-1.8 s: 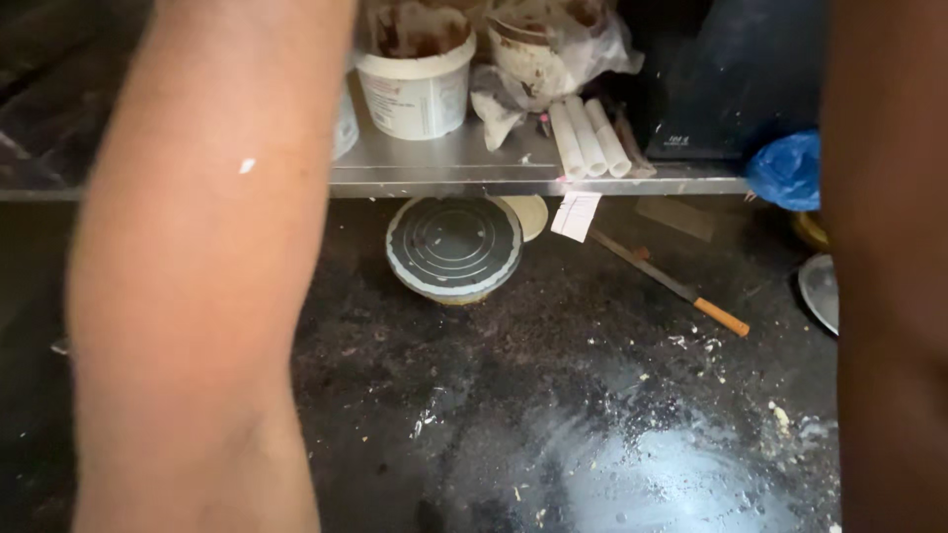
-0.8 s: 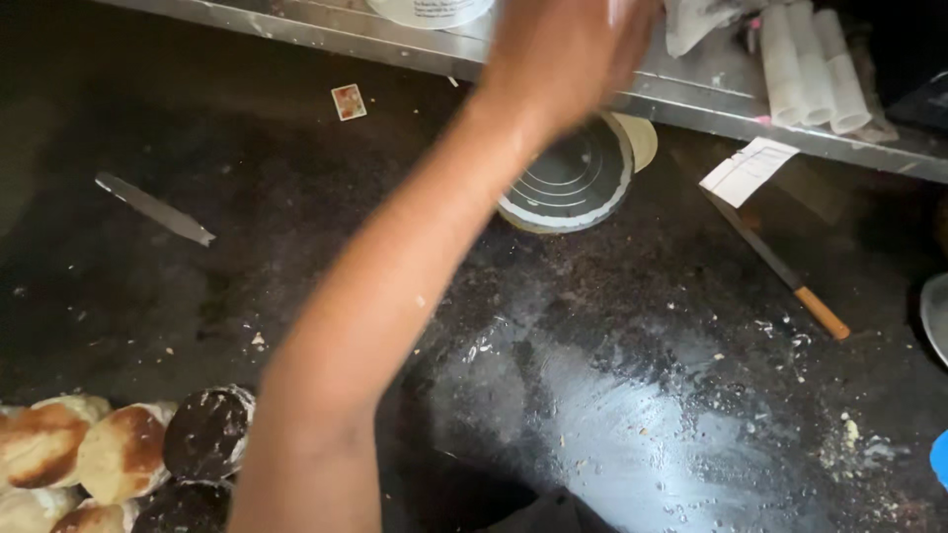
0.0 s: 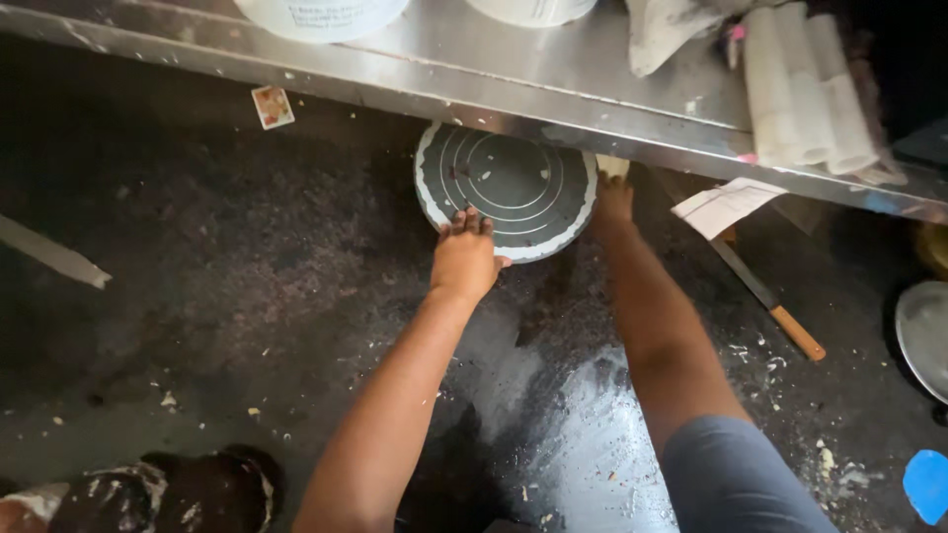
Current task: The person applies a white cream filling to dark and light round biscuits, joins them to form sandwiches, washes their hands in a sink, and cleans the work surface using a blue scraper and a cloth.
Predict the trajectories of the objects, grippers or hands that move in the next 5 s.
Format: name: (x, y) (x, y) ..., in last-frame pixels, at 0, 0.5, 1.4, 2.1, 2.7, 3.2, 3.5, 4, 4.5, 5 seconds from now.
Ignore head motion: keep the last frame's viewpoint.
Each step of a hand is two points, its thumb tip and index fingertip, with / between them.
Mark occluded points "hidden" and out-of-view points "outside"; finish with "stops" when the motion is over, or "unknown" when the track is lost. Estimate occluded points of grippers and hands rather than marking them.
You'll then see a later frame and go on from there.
white round plastic lid: (612, 166) (772, 442) outside outside stops
blue plastic scraper: (927, 484) (927, 484) (927, 484) (927, 484) (927, 484) (927, 484) (927, 484) (927, 484) outside outside
left hand: (506, 264)/(484, 221) (590, 445)/(595, 439) outside (855, 494)/(847, 493) outside (803, 517)/(793, 514) outside/(947, 528) outside/(919, 532) outside (696, 455)/(693, 442)
right hand: (590, 208)/(593, 179) (726, 480)/(735, 482) outside outside (884, 481)/(877, 432) outside outside outside (944, 378)/outside outside

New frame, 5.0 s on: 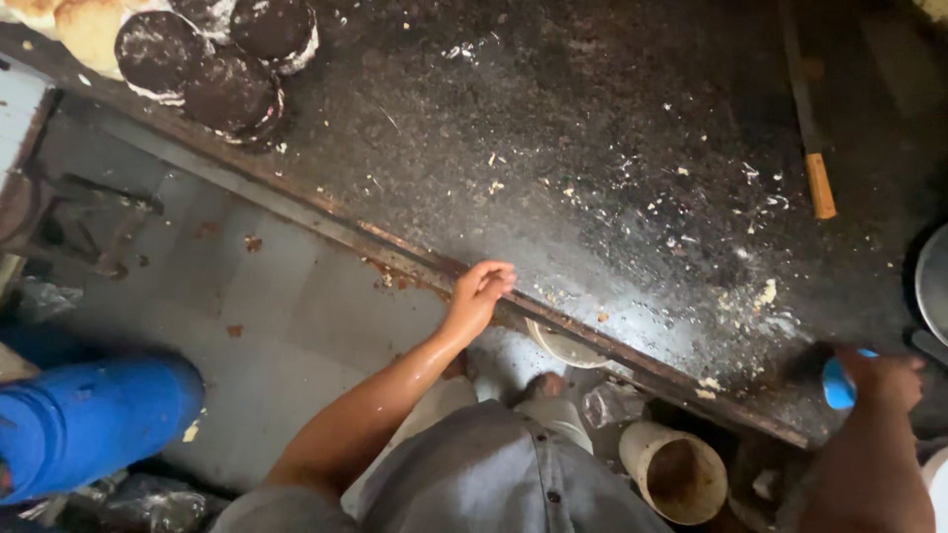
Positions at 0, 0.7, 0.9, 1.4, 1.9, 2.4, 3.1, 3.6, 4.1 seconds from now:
blue plastic scraper: (846, 379) (754, 273) (586, 213) (703, 216) (805, 220) (529, 165) (538, 137) (468, 43) (597, 60)
left hand: (502, 278)/(509, 268) (508, 202)/(490, 180) (506, 204)/(489, 182) (509, 204)/(486, 178) (513, 213)/(489, 187) (512, 214)/(493, 185) (469, 218)/(453, 188) (348, 182)/(323, 150) (337, 138)/(300, 113)
right hand: (825, 340)/(929, 359) (769, 278)/(788, 279) (622, 219)/(648, 204) (726, 203)/(737, 212) (831, 194)/(852, 180) (548, 145)/(553, 122) (548, 126)/(561, 96) (446, 15)/(444, 0) (556, 21)/(565, 10)

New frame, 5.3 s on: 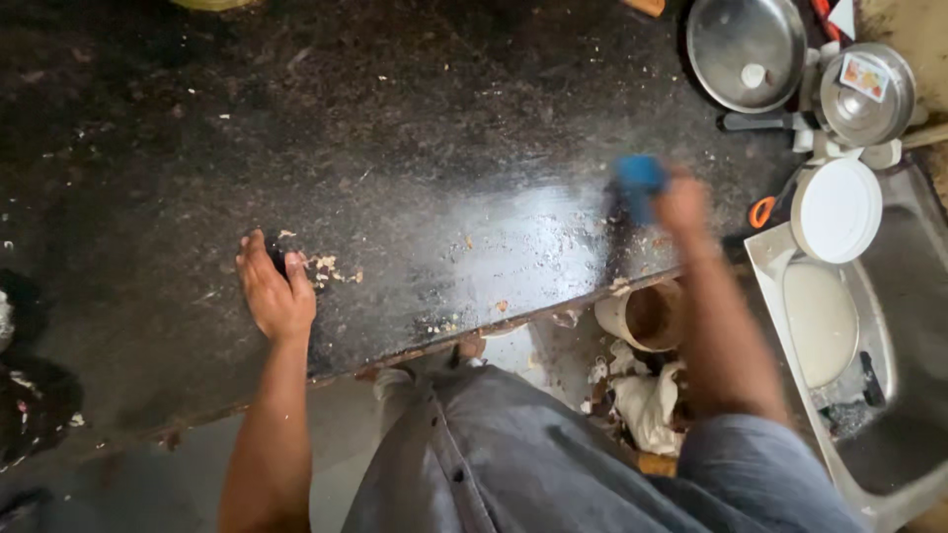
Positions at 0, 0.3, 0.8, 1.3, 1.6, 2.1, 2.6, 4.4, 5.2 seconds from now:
blue plastic scraper: (640, 188) (584, 211) (663, 257) (573, 205) (322, 240) (367, 256) (444, 237) (301, 188) (153, 400)
pile of crumbs: (326, 269) (326, 269) (326, 269) (326, 269) (325, 273) (324, 278) (316, 269) (139, 463) (130, 460)
left hand: (293, 254)/(254, 233) (302, 253)/(268, 232) (316, 237)/(283, 218) (307, 248)/(277, 217) (301, 239)/(272, 211) (287, 255)/(285, 221) (243, 373)/(278, 367) (136, 436)/(161, 419) (120, 442)/(146, 420)
right hand: (642, 180)/(648, 174) (585, 232)/(598, 207) (665, 259)/(672, 238) (553, 201)/(547, 183) (341, 234)/(330, 207) (382, 257)/(378, 223) (429, 241)/(437, 215) (279, 163)/(277, 187) (196, 370)/(162, 355)

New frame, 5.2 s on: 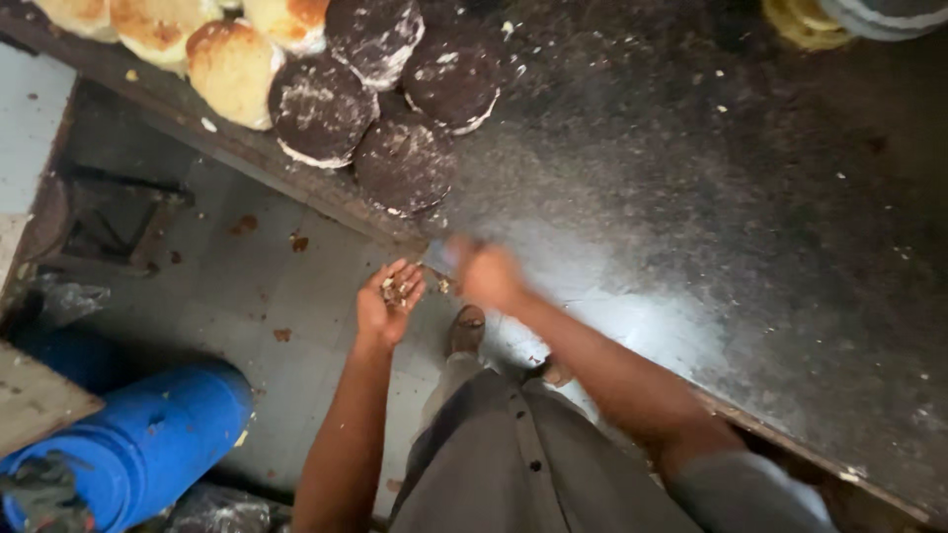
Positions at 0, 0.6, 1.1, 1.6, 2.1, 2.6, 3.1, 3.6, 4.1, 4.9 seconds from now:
blue plastic scraper: (441, 259) (673, 27) (609, 91) (514, 23) (589, 144) (526, 270) (683, 348) outside outside outside
pile of crumbs: (396, 292) (391, 272) (439, 294) (432, 307) (463, 322) (488, 301) (646, 444) outside hidden hidden
left hand: (384, 271)/(404, 266) (375, 257)/(393, 256) (419, 281)/(435, 277) (418, 292)/(437, 287) (449, 300)/(468, 296) (478, 274)/(493, 271) (656, 422)/(663, 426) outside outside outside
right hand: (485, 259)/(474, 231) (680, 20)/outside (622, 88)/(626, 66) (521, 9)/outside (564, 161)/(574, 135) (525, 293)/(527, 268) (737, 394)/(764, 390) outside outside outside

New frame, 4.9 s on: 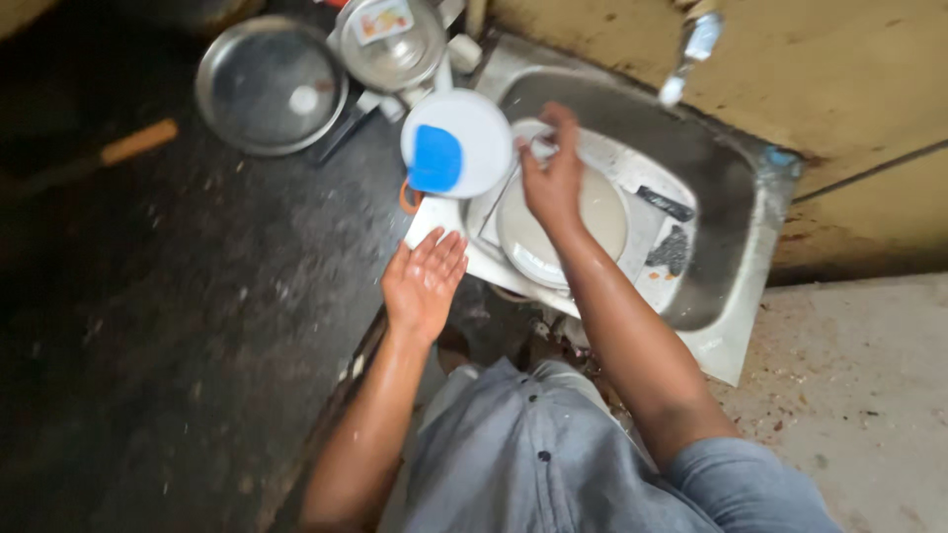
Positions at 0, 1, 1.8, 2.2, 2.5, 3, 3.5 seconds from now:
chrome tap handle: (704, 36) (704, 36) (691, 29) (684, 16) stops
left hand: (400, 242)/(440, 230) (595, 128)/(610, 159) (709, 100)/(679, 83) (602, 206)/(595, 198) (580, 210)/(586, 222) (570, 174)/(586, 153) (559, 492)/(524, 358)
right hand: (530, 150)/(558, 115) (599, 140)/(587, 136) (615, 160)/(612, 151) (592, 198)/(590, 181) (548, 234)/(541, 217) (579, 219)/(550, 209) (544, 216)/(539, 213)

